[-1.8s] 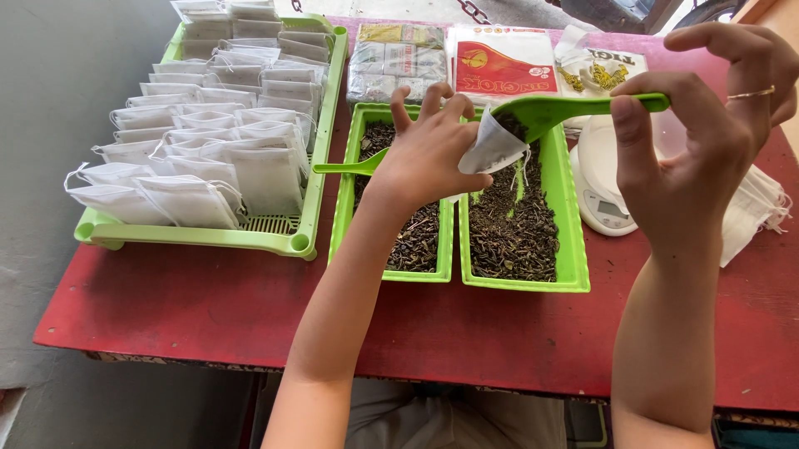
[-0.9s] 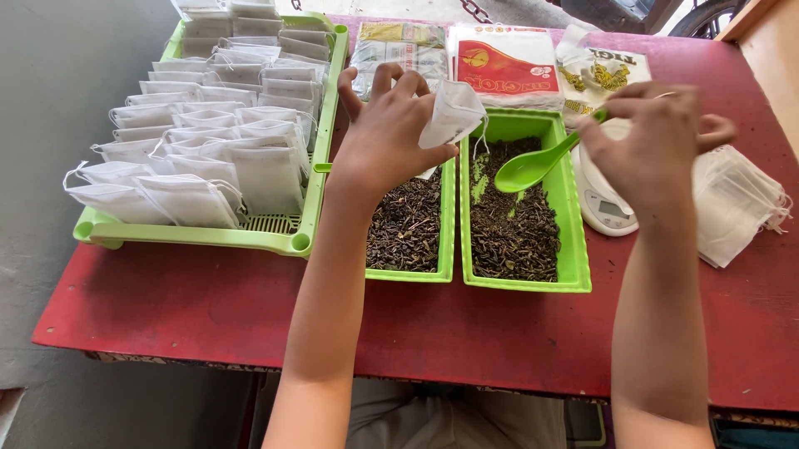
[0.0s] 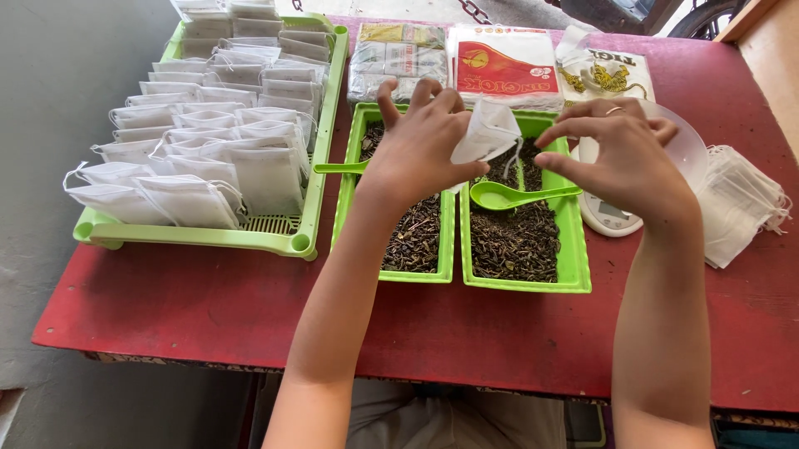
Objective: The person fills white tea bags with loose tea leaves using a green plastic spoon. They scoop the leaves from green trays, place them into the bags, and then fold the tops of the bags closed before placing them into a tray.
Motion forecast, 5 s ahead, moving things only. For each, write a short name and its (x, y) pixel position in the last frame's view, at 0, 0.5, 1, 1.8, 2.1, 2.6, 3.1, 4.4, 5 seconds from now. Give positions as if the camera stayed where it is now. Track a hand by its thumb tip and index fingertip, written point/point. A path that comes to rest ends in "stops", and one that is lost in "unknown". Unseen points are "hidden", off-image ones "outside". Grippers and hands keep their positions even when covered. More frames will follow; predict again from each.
white drawstring tea bag: (488, 132) (510, 128) (515, 147) (516, 105) (519, 88) (531, 73) (524, 93) (519, 149) (524, 153)
left hand: (493, 175)/(461, 144) (510, 170)/(478, 124) (517, 147)/(507, 144) (514, 164)/(506, 118) (508, 168)/(497, 143) (496, 156)/(492, 149) (514, 162)/(492, 147) (526, 128)/(519, 127) (544, 158)/(516, 118)
right hand: (534, 165)/(537, 150) (536, 132)/(552, 124) (523, 141)/(533, 135) (544, 141)/(539, 115) (542, 144)/(545, 118) (541, 138)/(544, 118) (541, 141)/(539, 118) (525, 136)/(541, 124) (531, 131)/(551, 117)

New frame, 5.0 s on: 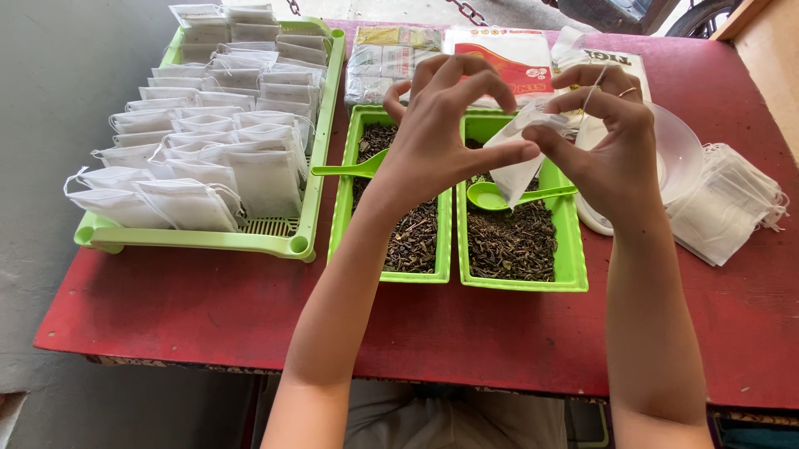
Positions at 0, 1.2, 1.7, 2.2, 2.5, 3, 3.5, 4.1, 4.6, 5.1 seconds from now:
white drawstring tea bag: (518, 152) (505, 164) (498, 165) (520, 139) (525, 134) (500, 119) (498, 119) (493, 121) (492, 122) (489, 128)
green plastic spoon: (521, 197) (521, 197) (521, 197) (521, 197) (521, 197) (518, 197) (517, 182) (532, 163) (528, 177) (526, 200)
left hand: (538, 157)/(510, 117) (512, 137)/(496, 135) (506, 139)/(501, 141) (538, 189)/(523, 143) (512, 180)/(503, 132) (470, 162)/(458, 117) (461, 156)/(453, 116) (455, 156)/(451, 116) (453, 154)/(449, 120) (452, 161)/(450, 121)
right hand: (525, 130)/(545, 116) (527, 130)/(537, 123) (523, 141)/(529, 134) (553, 121)/(567, 110) (567, 120)/(577, 106) (540, 197)/(543, 176) (542, 182)/(540, 175) (550, 145)/(548, 139) (538, 161)/(542, 153) (533, 180)/(533, 183)

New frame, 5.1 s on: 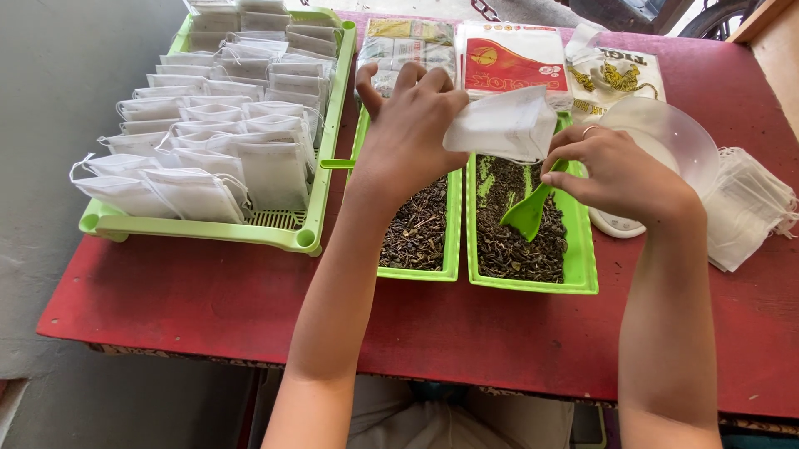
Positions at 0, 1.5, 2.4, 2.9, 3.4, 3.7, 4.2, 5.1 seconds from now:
white drawstring tea bag: (503, 126) (479, 156) (514, 160) (474, 134) (467, 133) (470, 134) (513, 118) (541, 106)
green plastic spoon: (536, 201) (562, 170) (594, 117) (619, 79) (549, 168) (535, 184) (532, 204) (532, 204)
left hand: (464, 159)/(463, 118) (441, 182)/(433, 164) (501, 210)/(473, 190) (467, 179)/(435, 173) (460, 176)/(425, 176) (457, 180)/(427, 174) (503, 171)/(471, 152) (524, 165)/(505, 159)
right hand: (544, 181)/(544, 184) (587, 137)/(587, 139) (644, 100)/(640, 99) (687, 59)/(679, 68) (559, 148)/(572, 132) (553, 166)/(577, 149) (522, 165)/(522, 123) (542, 152)/(546, 116)

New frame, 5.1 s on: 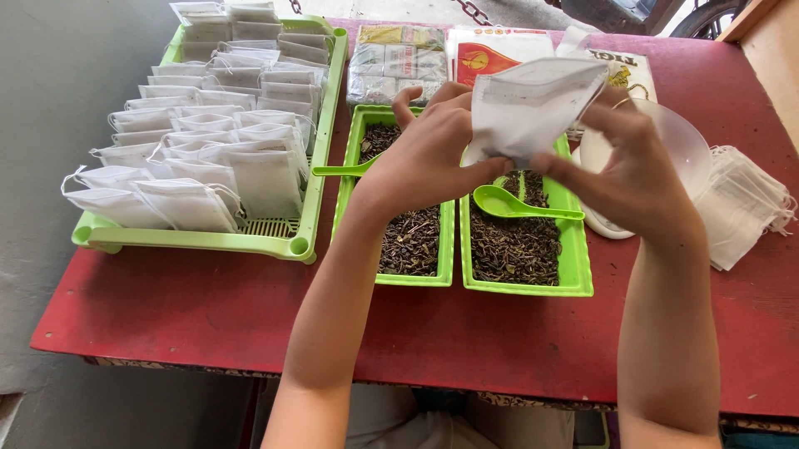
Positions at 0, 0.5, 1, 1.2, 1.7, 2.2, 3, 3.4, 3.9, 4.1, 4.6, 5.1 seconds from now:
white drawstring tea bag: (529, 111) (540, 93) (552, 83) (552, 77) (545, 92) (552, 75) (552, 109) (547, 123) (538, 164) (542, 166) (518, 148) (516, 161)
left hand: (514, 170)/(495, 164) (496, 149)/(498, 159) (497, 140)/(488, 151) (497, 143)/(486, 151) (515, 156)/(488, 160) (508, 146)/(501, 161) (516, 161)/(497, 157) (519, 163)/(506, 164) (523, 183)/(507, 144) (529, 170)/(498, 131) (509, 138)/(496, 135) (524, 142)/(504, 132)
right hand: (531, 157)/(535, 121) (536, 141)/(542, 118) (524, 161)/(547, 125) (532, 147)/(543, 122) (530, 151)/(548, 136) (539, 150)/(542, 129) (531, 154)/(535, 140) (551, 144)/(545, 118) (543, 140)/(563, 127) (530, 137)/(560, 133) (613, 86)/(548, 102) (531, 138)/(543, 127)

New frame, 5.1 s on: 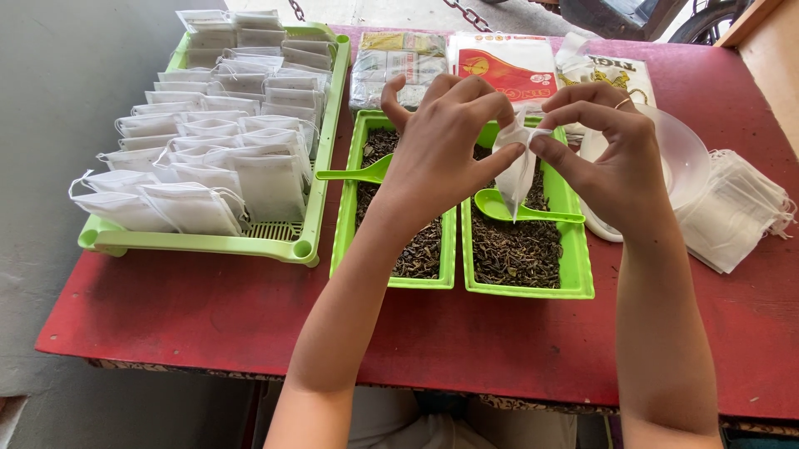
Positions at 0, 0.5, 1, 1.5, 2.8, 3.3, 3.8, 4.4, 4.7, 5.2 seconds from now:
white drawstring tea bag: (516, 165) (504, 164) (506, 161) (528, 166) (506, 137) (501, 139) (504, 139) (503, 141) (502, 145) (472, 154)
green plastic spoon: (524, 212) (524, 212) (524, 212) (524, 212) (523, 199) (555, 134) (514, 179) (542, 184) (549, 181) (586, 151)
left hand: (524, 146)/(504, 135) (510, 136)/(506, 139) (547, 183)/(526, 125) (542, 225)/(518, 179) (482, 182)/(464, 140) (472, 179)/(459, 131) (473, 176)/(460, 127) (477, 178)/(461, 129) (476, 182)/(460, 136) (432, 175)/(426, 165)
right hand: (531, 141)/(542, 131) (524, 147)/(527, 126) (536, 141)/(548, 129) (572, 164)/(580, 142) (545, 206)/(549, 196) (555, 129)/(575, 119) (539, 171)/(540, 157) (552, 169)/(556, 164) (562, 163)/(566, 150) (639, 99)/(644, 107)

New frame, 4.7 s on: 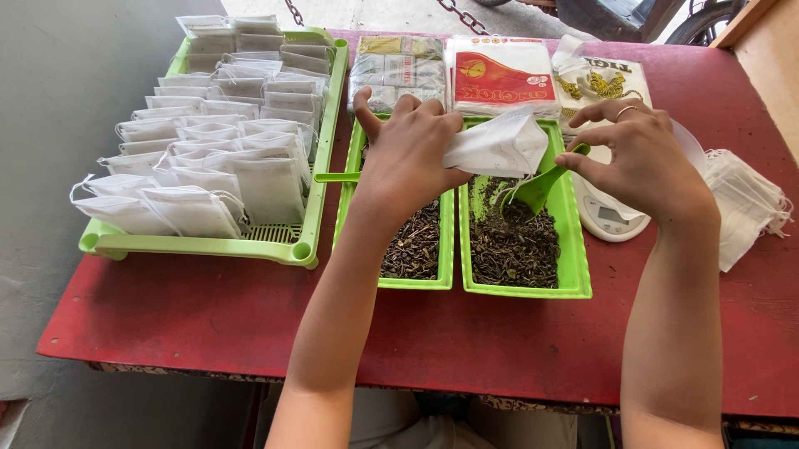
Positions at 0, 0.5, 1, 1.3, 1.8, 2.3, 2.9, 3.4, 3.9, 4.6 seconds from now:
white drawstring tea bag: (499, 146) (470, 155) (491, 172) (487, 172) (485, 162) (475, 159) (481, 162) (483, 165) (479, 163) (488, 150)
green plastic spoon: (546, 181) (582, 151) (581, 129) (570, 120) (594, 114) (588, 137) (583, 148) (596, 122) (516, 200) (514, 213)
left hand: (473, 182)/(458, 138) (430, 176)/(425, 166) (471, 209)/(444, 199) (477, 212)/(442, 200) (471, 200)/(441, 192) (464, 196)/(434, 191) (466, 198)/(435, 188) (470, 202)/(438, 196) (461, 196)/(435, 181) (480, 188)/(445, 184)
right hand: (559, 164)/(563, 150) (634, 99)/(639, 107) (648, 96)/(647, 110) (628, 120)/(626, 113) (668, 87)/(662, 105) (672, 96)/(656, 127) (642, 103)/(636, 119) (684, 82)/(669, 104) (535, 158)/(543, 175) (489, 204)/(515, 184)

